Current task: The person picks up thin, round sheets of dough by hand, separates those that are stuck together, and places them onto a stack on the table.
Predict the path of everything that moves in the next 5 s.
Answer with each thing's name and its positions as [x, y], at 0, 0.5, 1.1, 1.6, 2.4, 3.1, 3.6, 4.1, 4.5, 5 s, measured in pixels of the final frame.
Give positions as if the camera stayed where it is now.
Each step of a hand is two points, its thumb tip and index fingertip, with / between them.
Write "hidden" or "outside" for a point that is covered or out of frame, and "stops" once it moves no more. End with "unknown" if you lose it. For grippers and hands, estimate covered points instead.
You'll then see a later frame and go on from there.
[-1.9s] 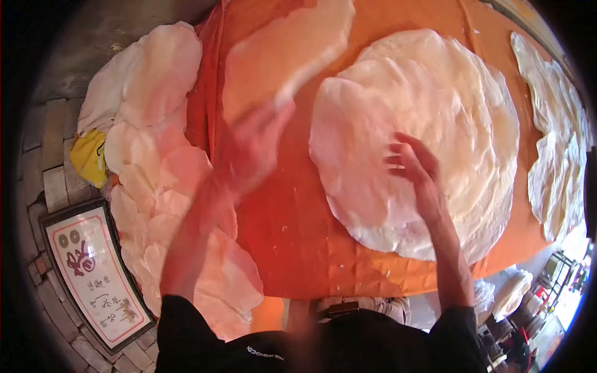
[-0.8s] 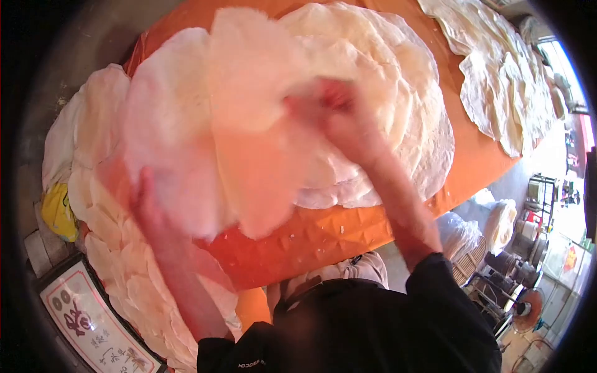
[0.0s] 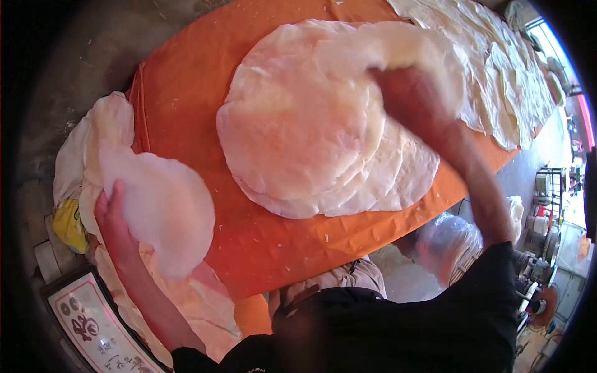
thin round dough sheet: [401, 58] [319, 169] hidden hidden hidden hidden hidden hidden hidden hidden
thin round dough sheet: [160, 207] [281, 87] [299, 91] [299, 91] [299, 91] [299, 91] [299, 91] hidden hidden hidden
thin round dough sheet: hidden hidden hidden hidden hidden [181, 288] [178, 298] [154, 271] [154, 165] [192, 202]
thin round dough sheet: hidden hidden hidden hidden hidden hidden hidden hidden [151, 275] [160, 249]
left hand: [117, 182]/[123, 176] [186, 118]/[194, 114] [281, 200]/[282, 192] [300, 213]/[304, 210] [300, 199]/[292, 191] [226, 256]/[222, 252] [195, 322]/[190, 321] [186, 314]/[178, 311] [186, 272]/[172, 267] [184, 290]/[180, 288]
right hand: [380, 82]/[374, 75] [377, 157]/[378, 137] [342, 219]/[338, 192] [344, 218]/[340, 191] [332, 224]/[321, 205] [361, 213]/[360, 196] [196, 271]/[202, 266] [117, 231]/[115, 229] [205, 194]/[195, 193] [162, 240]/[169, 240]

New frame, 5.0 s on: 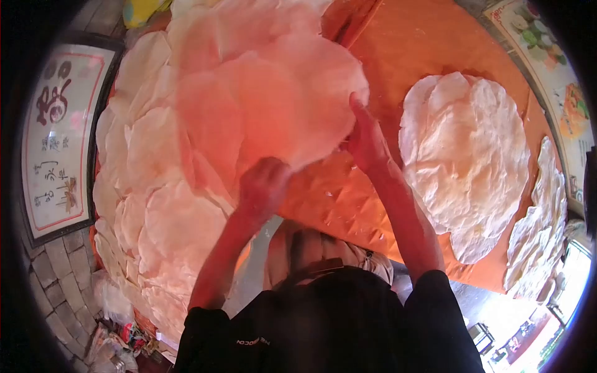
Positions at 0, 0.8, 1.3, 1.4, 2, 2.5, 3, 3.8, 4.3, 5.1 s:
thin round dough sheet: [300, 104] [492, 122] [477, 149] [477, 149] hidden hidden hidden hidden hidden hidden
thin round dough sheet: hidden [304, 134] [332, 139] [336, 136] [503, 165] [501, 158] [487, 178] [512, 129] [497, 149] hidden
thin round dough sheet: hidden hidden hidden hidden [340, 145] [301, 143] [302, 141] [306, 147] [387, 162] [494, 170]
left hand: [284, 173]/[283, 167] [327, 175]/[327, 171] [349, 178]/[347, 180] [351, 179]/[345, 178] [266, 157]/[271, 147] [276, 155]/[267, 122] [292, 164]/[285, 130] [312, 177]/[304, 135] [464, 216]/[469, 166] [336, 146]/[328, 125]
right hand: [347, 108]/[335, 113] [463, 153]/[465, 136] [369, 157]/[365, 162] [364, 159]/[362, 162] [574, 157]/[572, 148] [499, 199]/[496, 191] [465, 223]/[477, 212] [569, 135]/[568, 128] [467, 181]/[451, 172] [518, 191]/[522, 184]

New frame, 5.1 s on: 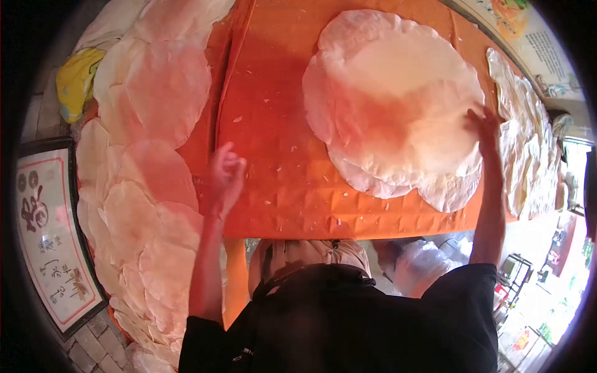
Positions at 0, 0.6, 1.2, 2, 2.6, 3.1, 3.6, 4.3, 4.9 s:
thin round dough sheet: [406, 103] [375, 94] [375, 94] [375, 94] [375, 94] hidden hidden hidden hidden
thin round dough sheet: [163, 93] [151, 91] [206, 126] [216, 137] [235, 137] [403, 76] [413, 73] [413, 73] hidden
thin round dough sheet: hidden hidden hidden hidden hidden [227, 121] [232, 159] outside [386, 72]
left hand: [242, 159]/[232, 144] [183, 130]/[180, 122] [260, 196]/[261, 187] [256, 189]/[255, 189] [252, 163]/[254, 168] [153, 192]/[162, 178] [181, 169]/[186, 157] [263, 123]/[265, 109] [219, 124]/[214, 115]
right hand: [468, 112]/[472, 104] [462, 140]/[477, 130] [297, 114]/[283, 112] [293, 144]/[276, 143] [295, 162]/[294, 149] [492, 57]/[485, 41] [367, 118]/[360, 87] outside [385, 110]/[398, 86]

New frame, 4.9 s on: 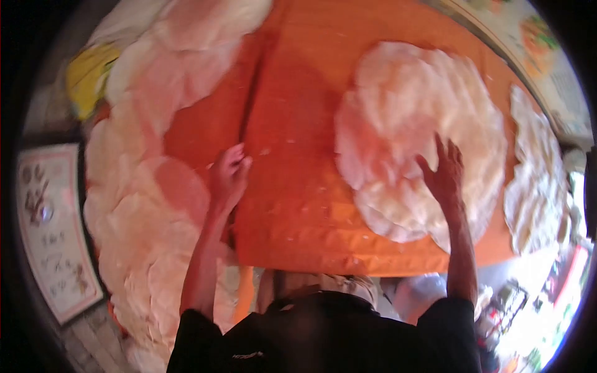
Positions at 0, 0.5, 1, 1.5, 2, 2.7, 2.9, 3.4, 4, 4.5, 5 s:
thin round dough sheet: [215, 14] [215, 14] [215, 14] [215, 14] [246, 68] [302, 150] [307, 151] [370, 124] [436, 136] [436, 136] hidden
thin round dough sheet: hidden hidden hidden hidden hidden hidden hidden [289, 180] [293, 180] [317, 164] [427, 89]
thin round dough sheet: hidden hidden hidden hidden hidden hidden hidden hidden hidden [259, 196] [292, 187]
thin round dough sheet: hidden [185, 66] [187, 76] [256, 162] [214, 187] stops
left hand: [246, 158]/[239, 146] [202, 93]/[199, 79] [197, 117]/[203, 106] [293, 245]/[297, 230] [261, 196]/[288, 195] [274, 194]/[280, 175] [277, 196]/[273, 179] [251, 212]/[253, 201] [267, 221]/[270, 202] [251, 224]/[252, 213] [236, 233]/[235, 220]
right hand: [417, 161]/[433, 137] [409, 158]/[423, 134] [350, 135]/[343, 134] [316, 100]/[315, 102] [278, 52]/[278, 50] [301, 200]/[302, 188] [308, 186]/[311, 184] [437, 124]/[435, 124] [314, 218]/[312, 191] [318, 177]/[321, 177] [479, 71]/[492, 67]

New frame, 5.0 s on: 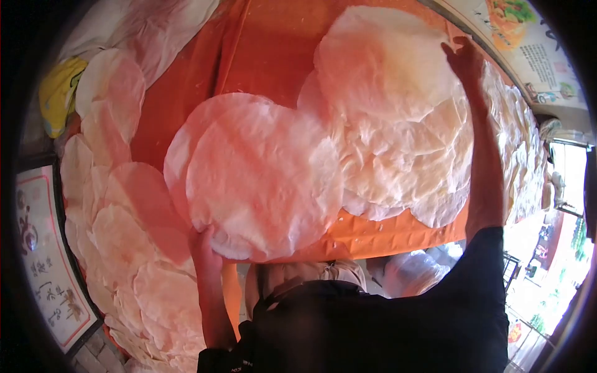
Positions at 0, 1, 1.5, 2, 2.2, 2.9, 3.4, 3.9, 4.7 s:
thin round dough sheet: [261, 177] [384, 117] [390, 112] [390, 112] [390, 112] hidden hidden hidden hidden
thin round dough sheet: [179, 159] [235, 174] [223, 179] [237, 169] [237, 173] [421, 123] hidden hidden hidden
thin round dough sheet: hidden hidden hidden hidden [202, 218] [262, 181] [377, 100] [381, 118] [381, 118]
left hand: [209, 229]/[207, 216] [196, 236]/[199, 229] [200, 225]/[202, 214] [204, 230]/[208, 226] [193, 238]/[198, 227] [225, 227]/[240, 202] [226, 209]/[229, 196] [202, 267]/[192, 263] [207, 321]/[206, 312]
right hand: [439, 42]/[453, 37] [413, 143]/[424, 126] [221, 231]/[222, 224] [224, 229]/[221, 224] [262, 181]/[262, 177] [288, 244]/[289, 211] [448, 136]/[443, 123] [298, 181]/[299, 162] [171, 276]/[174, 274]

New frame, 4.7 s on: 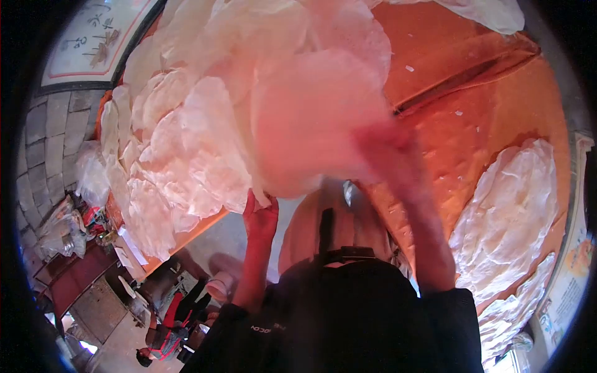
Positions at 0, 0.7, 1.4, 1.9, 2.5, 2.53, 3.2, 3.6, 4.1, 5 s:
thin round dough sheet: [317, 121] [582, 237] [517, 231] [547, 233] [542, 257] [542, 257] hidden hidden hidden hidden
thin round dough sheet: [233, 135] [282, 134] [426, 160] [417, 149] [421, 186] [423, 190] [547, 245] [512, 220] stops
thin round dough sheet: hidden hidden hidden hidden hidden hidden [389, 75] [389, 75] [366, 58] [302, 33]
left hand: [248, 192]/[256, 184] [216, 152]/[219, 126] [398, 154]/[421, 150] [395, 159]/[411, 147] [440, 205]/[449, 196] [443, 213]/[453, 206] [397, 189]/[395, 173] [371, 134]/[372, 105] [342, 120]/[355, 104] [261, 107]/[263, 86]

